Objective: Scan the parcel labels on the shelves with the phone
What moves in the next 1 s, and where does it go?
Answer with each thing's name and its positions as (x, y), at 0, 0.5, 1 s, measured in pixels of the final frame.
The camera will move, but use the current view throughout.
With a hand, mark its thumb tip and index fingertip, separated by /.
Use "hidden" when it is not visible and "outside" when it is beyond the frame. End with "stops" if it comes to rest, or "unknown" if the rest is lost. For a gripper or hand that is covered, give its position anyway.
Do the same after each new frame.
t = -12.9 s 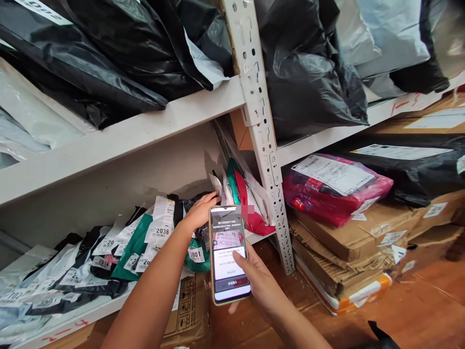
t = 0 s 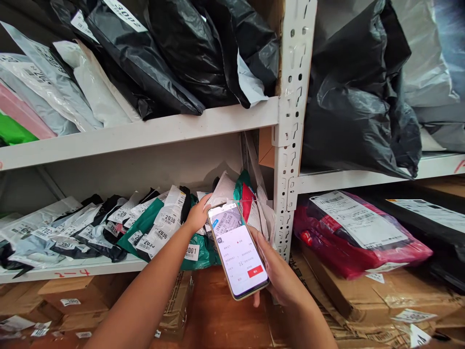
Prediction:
right hand: (251, 230)/(234, 226) (251, 232)/(233, 227) (255, 256)/(241, 230)

